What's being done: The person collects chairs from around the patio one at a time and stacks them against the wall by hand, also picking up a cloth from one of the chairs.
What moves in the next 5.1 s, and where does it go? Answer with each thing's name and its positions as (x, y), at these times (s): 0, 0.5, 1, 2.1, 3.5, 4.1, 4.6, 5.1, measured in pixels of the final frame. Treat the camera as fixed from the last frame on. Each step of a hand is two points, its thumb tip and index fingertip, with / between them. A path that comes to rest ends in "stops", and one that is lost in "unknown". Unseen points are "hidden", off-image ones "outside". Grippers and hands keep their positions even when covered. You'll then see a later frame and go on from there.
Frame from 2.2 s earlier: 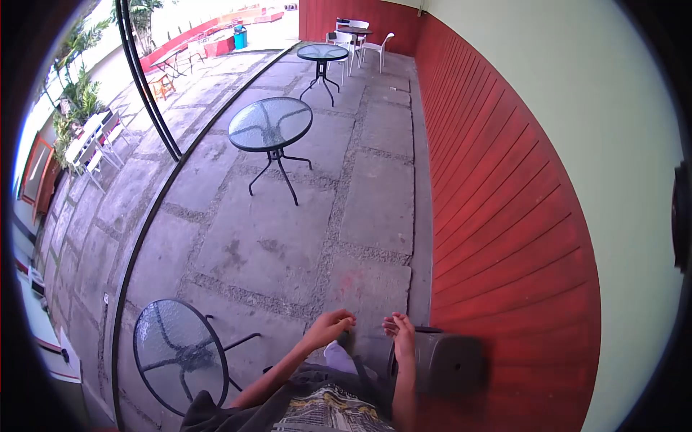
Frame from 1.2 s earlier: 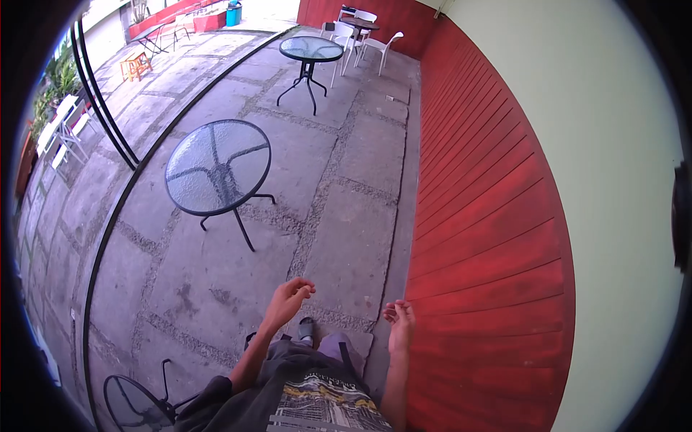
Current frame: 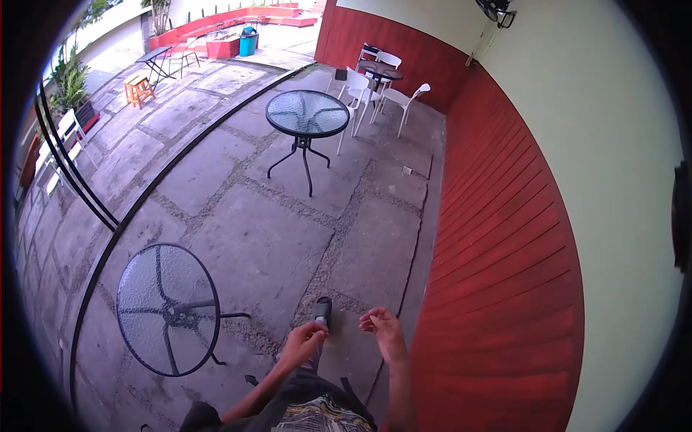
dark gray cloth: (341, 75) (341, 75) (341, 75) (341, 75) (334, 68) (333, 71) (322, 77) (328, 96)
left hand: (321, 333)/(326, 330) (409, 180)/(411, 181) (414, 141)/(413, 143) (386, 70)/(385, 71) (339, 59)/(337, 60) (330, 65)/(331, 68) (335, 67)/(331, 69) (344, 80)/(343, 83)
right hand: (378, 315)/(374, 312) (433, 197)/(430, 196) (415, 153)/(410, 156) (396, 80)/(393, 81) (334, 65)/(334, 67) (332, 63)/(329, 65) (331, 64)/(325, 65) (354, 86)/(350, 87)

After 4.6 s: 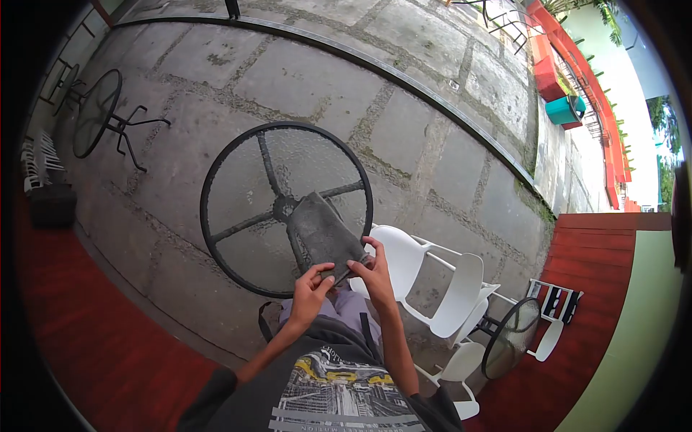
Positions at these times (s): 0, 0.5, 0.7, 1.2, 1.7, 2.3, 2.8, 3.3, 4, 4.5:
dark gray cloth: (322, 235) (329, 251) stops
white plastic chair: (404, 266) (404, 266) (404, 266) (404, 266) (406, 275) (408, 277) (400, 270) (420, 248) (411, 230) (416, 200)
left hand: (332, 279)/(332, 263) (357, 297)/(355, 293) (374, 302)/(375, 300) (387, 325)/(387, 320) (423, 304)/(423, 303) (415, 296)/(414, 293) (464, 293)/(462, 290) (476, 294)/(471, 288) (449, 289)/(443, 282) (443, 210)/(441, 207)
right hand: (351, 263)/(363, 241) (398, 314)/(404, 304) (441, 316)/(446, 309) (460, 298)/(450, 295) (462, 331)/(469, 331) (453, 331)/(461, 343) (447, 328)/(441, 330) (481, 292)/(475, 292) (472, 253)/(464, 259) (468, 192)/(465, 201)

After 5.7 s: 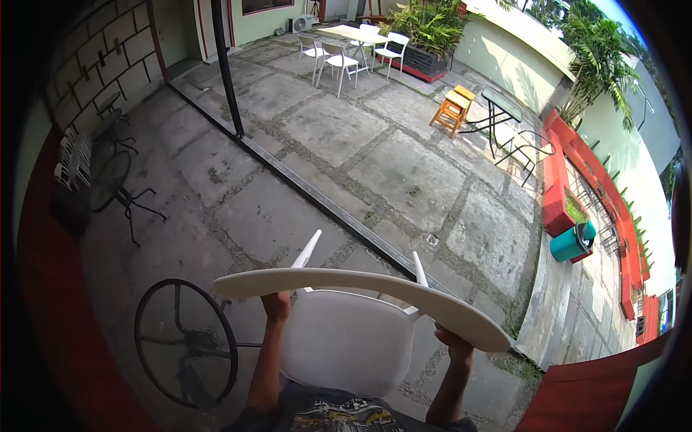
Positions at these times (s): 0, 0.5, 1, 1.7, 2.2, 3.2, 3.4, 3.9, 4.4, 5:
white plastic chair: (348, 329) (313, 235) (279, 141) (221, 85) (186, 75) (162, 63) (157, 61) (150, 57) (138, 61) (126, 64)
left hand: (284, 279)/(288, 283) (261, 211)/(261, 217) (243, 137)/(241, 141) (196, 96)/(195, 97) (168, 83)/(168, 84) (151, 69)/(149, 69) (145, 63)/(145, 64) (141, 62)/(141, 63) (131, 67)/(131, 67) (121, 65)/(121, 66)
right hand: (432, 332)/(443, 333) (390, 226)/(401, 225) (342, 119)/(347, 131) (251, 67)/(257, 67) (212, 59)/(217, 58) (180, 50)/(183, 52) (177, 49)/(179, 51) (162, 48)/(164, 48) (146, 54)/(148, 53) (136, 58)/(137, 57)

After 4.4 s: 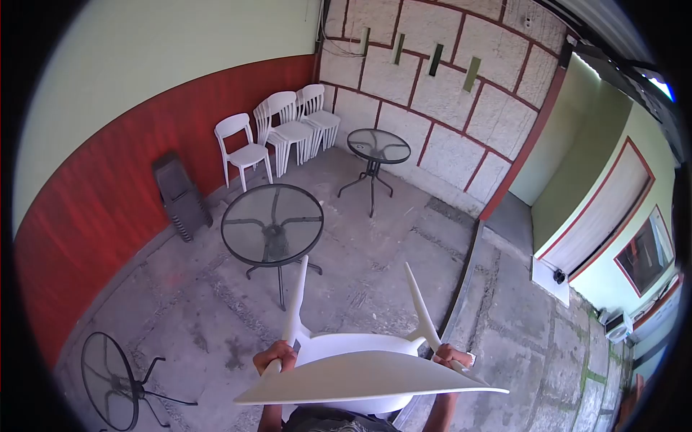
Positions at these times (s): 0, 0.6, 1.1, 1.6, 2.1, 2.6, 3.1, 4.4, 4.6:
white plastic chair: (357, 367) (392, 255) (385, 196) (340, 156) (304, 143) (276, 128) (264, 124) (246, 140) (246, 145)
left hand: (293, 352)/(291, 357) (374, 180)/(366, 184) (367, 133)/(361, 135) (321, 108)/(316, 111) (293, 100)/(290, 103) (258, 87)/(259, 93) (249, 85)/(248, 93) (217, 105)/(220, 112) (216, 109)/(218, 116)
right hand: (435, 357)/(445, 366) (450, 207)/(456, 215) (416, 142)/(422, 145) (359, 105)/(362, 106) (330, 84)/(325, 91) (293, 81)/(290, 85) (283, 76)/(279, 82) (246, 96)/(246, 102) (245, 100)/(245, 107)

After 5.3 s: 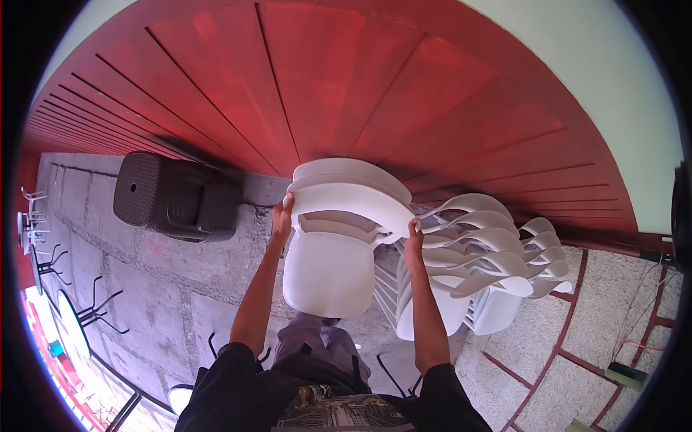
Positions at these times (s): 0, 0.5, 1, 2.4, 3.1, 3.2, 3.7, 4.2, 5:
left hand: (290, 194)/(298, 201) (285, 204)/(294, 210) outside unknown
right hand: (413, 219)/(405, 219) (415, 231)/(412, 228) (379, 322)/(379, 317) (269, 367)/(270, 365) (92, 334)/(94, 333) (79, 331)/(80, 332) (55, 309)/(56, 310) (38, 250)/(39, 251) unknown

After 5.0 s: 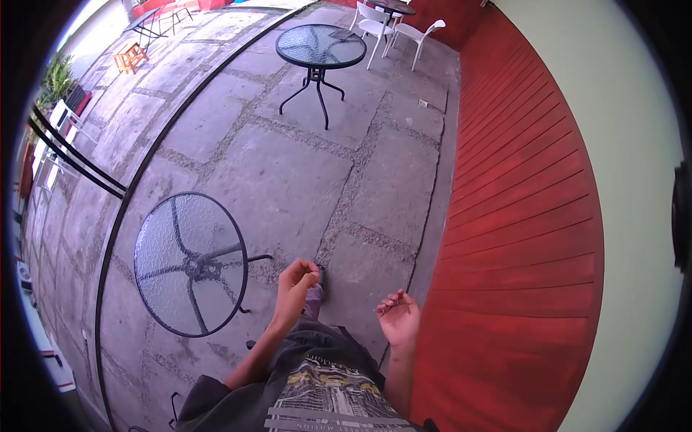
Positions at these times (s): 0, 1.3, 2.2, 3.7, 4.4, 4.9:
white plastic chair: (374, 25) (374, 25) (374, 25) (374, 23) (378, 22) (388, 19)
left hand: (316, 275)/(316, 274) (410, 31)/(411, 32) (418, 0)/(418, 1) (385, 11)/(386, 15) (395, 11)/(395, 13) (418, 14)/(418, 17)
right hand: (407, 295)/(404, 292) (428, 41)/(427, 41) (426, 7)/(425, 8) (360, 1)/(356, 1) (368, 1)/(369, 1) outside

